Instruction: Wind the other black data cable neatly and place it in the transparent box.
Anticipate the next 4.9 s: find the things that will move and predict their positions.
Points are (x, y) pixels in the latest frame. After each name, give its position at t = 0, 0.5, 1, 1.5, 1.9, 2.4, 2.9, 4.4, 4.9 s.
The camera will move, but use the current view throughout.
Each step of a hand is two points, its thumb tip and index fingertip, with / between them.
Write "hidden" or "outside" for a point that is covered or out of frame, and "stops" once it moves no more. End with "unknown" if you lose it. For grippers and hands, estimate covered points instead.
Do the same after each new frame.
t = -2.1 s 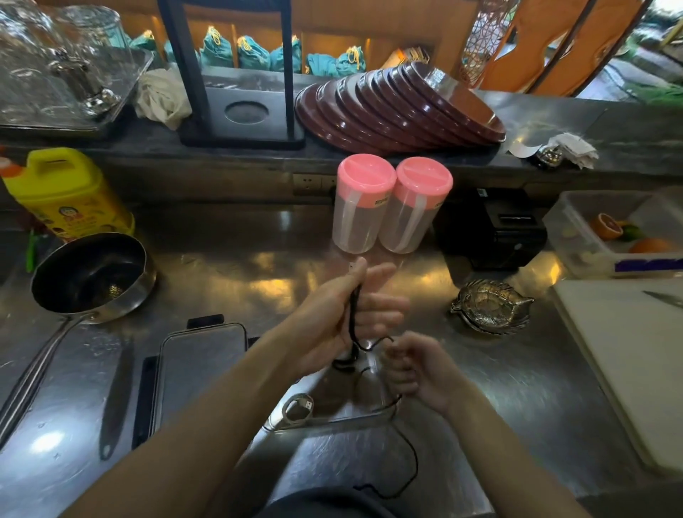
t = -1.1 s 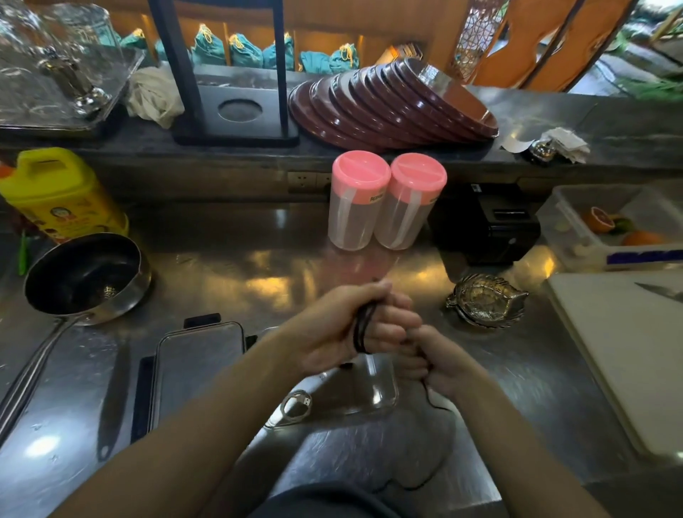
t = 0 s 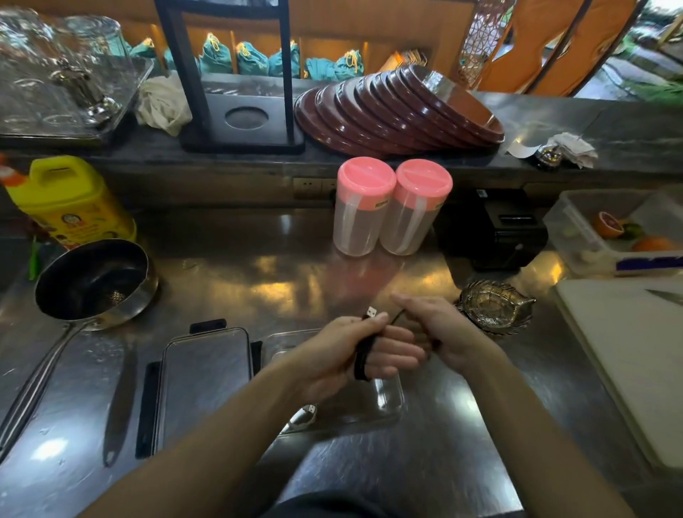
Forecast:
black data cable: (364, 350) (347, 315) (359, 332) (375, 338) (368, 333) (375, 337) (368, 345) (371, 327) (369, 321)
left hand: (389, 314)/(412, 339) (345, 267)/(367, 272) (373, 293)/(379, 305) (371, 298)/(372, 319) (374, 292)/(375, 316) (370, 290)/(376, 312) (375, 302)/(379, 326) (344, 286)/(359, 299) (348, 272)/(365, 295)
right hand: (387, 293)/(400, 317) (346, 357)/(350, 380) (399, 325)/(415, 337) (391, 328)/(372, 325) (388, 315)/(380, 319) (387, 324)/(378, 324) (386, 328)/(369, 336) (437, 301)/(430, 320) (430, 314)/(431, 324)

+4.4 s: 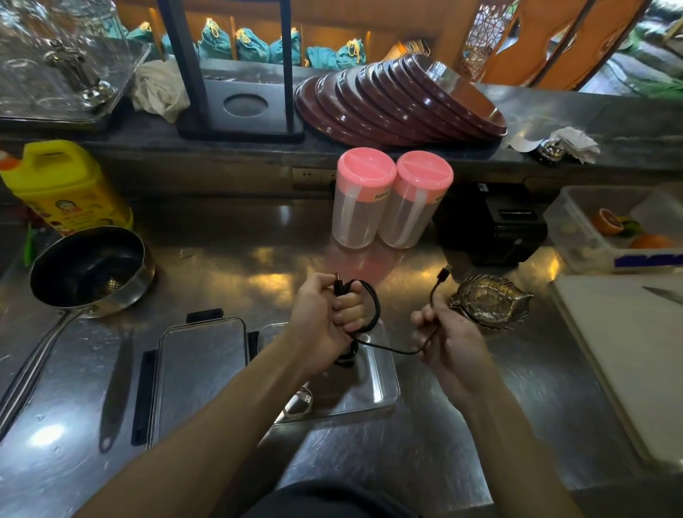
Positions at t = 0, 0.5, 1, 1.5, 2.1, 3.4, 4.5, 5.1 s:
black data cable: (368, 318) (367, 312) (368, 319) (369, 334) (366, 339) (358, 339) (351, 346) (352, 342)
left hand: (342, 277)/(357, 290) (347, 263)/(363, 286) (354, 271)/(371, 293) (358, 290)/(368, 313) (357, 302)/(365, 327) (359, 299)/(355, 312) (367, 301)/(369, 315) (357, 297)/(352, 315)
right hand: (436, 294)/(428, 313) (428, 307)/(428, 317) (380, 315)/(369, 321) (367, 318)/(364, 301) (450, 275)/(446, 270) (366, 319)/(364, 313) (362, 331)/(349, 328) (356, 334)/(353, 314)

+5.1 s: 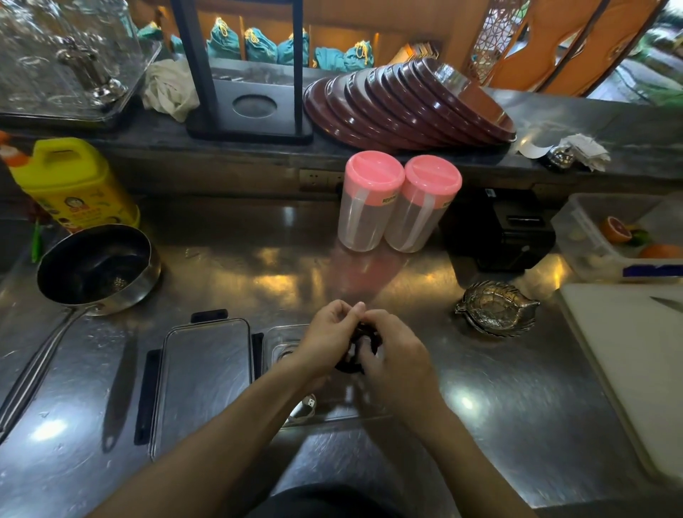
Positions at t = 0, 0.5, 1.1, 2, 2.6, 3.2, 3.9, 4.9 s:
black data cable: (359, 347) (344, 367) (358, 364) (354, 359) (355, 359) (352, 357) (353, 381) (352, 395)
left hand: (364, 302)/(359, 320) (355, 331)/(363, 339) (370, 328)/(370, 349) (353, 310)/(374, 341) (348, 335)/(363, 335) (349, 338)/(362, 334) (346, 374)/(355, 375) (351, 383)/(343, 373)
right hand: (363, 339)/(361, 319) (352, 352)/(344, 338) (377, 324)/(377, 317) (356, 331)/(354, 340) (369, 331)/(354, 337) (373, 333)/(365, 353) (365, 371)/(362, 378) (369, 381)/(362, 362)

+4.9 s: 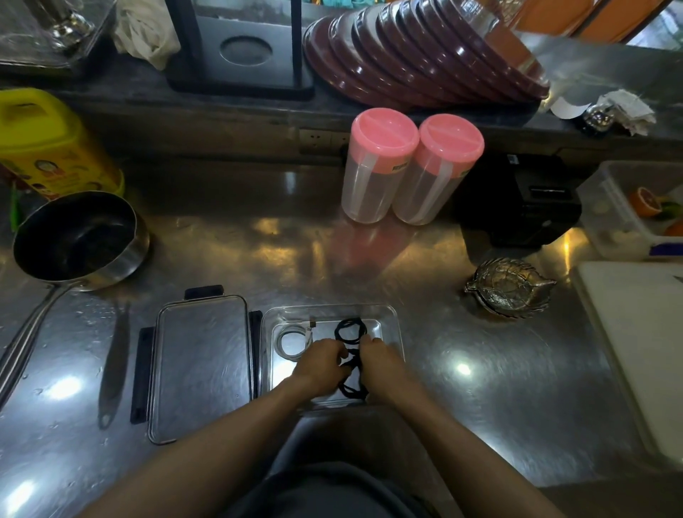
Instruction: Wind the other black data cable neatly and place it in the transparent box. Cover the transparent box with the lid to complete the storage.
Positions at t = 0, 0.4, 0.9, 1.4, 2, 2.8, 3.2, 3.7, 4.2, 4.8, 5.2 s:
clear lid with black clips: (201, 363) (201, 363) (190, 376) (192, 371) (193, 377) (259, 348) (339, 341) (339, 349) (339, 356) (337, 361) (340, 368)
left hand: (352, 364)/(345, 353) (316, 313)/(317, 308) (174, 348)/(160, 340) (153, 388)/(146, 402) (132, 386)/(136, 396) (205, 282)/(199, 279) (271, 342)/(271, 338) (281, 340)/(272, 326) (270, 359)/(268, 355) (263, 356)/(259, 370) (264, 365)/(262, 376)
right hand: (371, 362)/(364, 342) (367, 302)/(370, 305) (225, 348)/(236, 342) (209, 439)/(217, 411) (226, 470)/(214, 418) (343, 332)/(334, 339) (415, 328)/(401, 337) (411, 341)/(408, 364) (409, 344)/(403, 359) (408, 352)/(415, 372) (412, 359)/(418, 377)

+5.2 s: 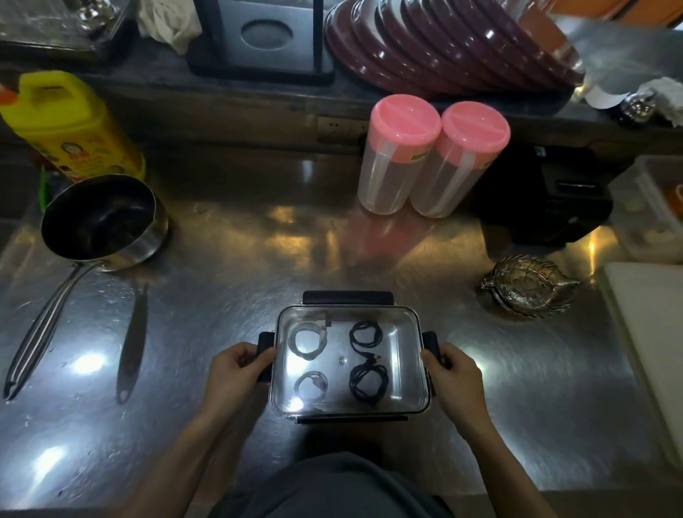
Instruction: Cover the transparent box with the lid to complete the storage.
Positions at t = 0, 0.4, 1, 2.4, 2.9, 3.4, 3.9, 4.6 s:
black data cable: (368, 381) (368, 381) (368, 342) (367, 340) (367, 340) (367, 340) (367, 340) (362, 300)
clear lid with black clips: (350, 359) (346, 356) (348, 315) (347, 320) (347, 319) (349, 309) (344, 308) (342, 274)
transparent box: (349, 364) (346, 363) (348, 324) (347, 328) (347, 327) (348, 316) (345, 316) (343, 282)
left hand: (275, 351)/(272, 362) (273, 347)/(271, 355) (296, 310)/(281, 306) (312, 361)/(299, 372) (286, 323)/(291, 313) (343, 294)/(338, 250) (364, 291)/(358, 256) (296, 295)/(282, 261)
right hand: (423, 354)/(429, 372) (419, 353)/(421, 368) (423, 310)/(418, 327) (422, 325)/(421, 347) (423, 328)/(414, 333) (351, 358)/(391, 291) (353, 361)/(392, 312) (396, 292)/(397, 279)

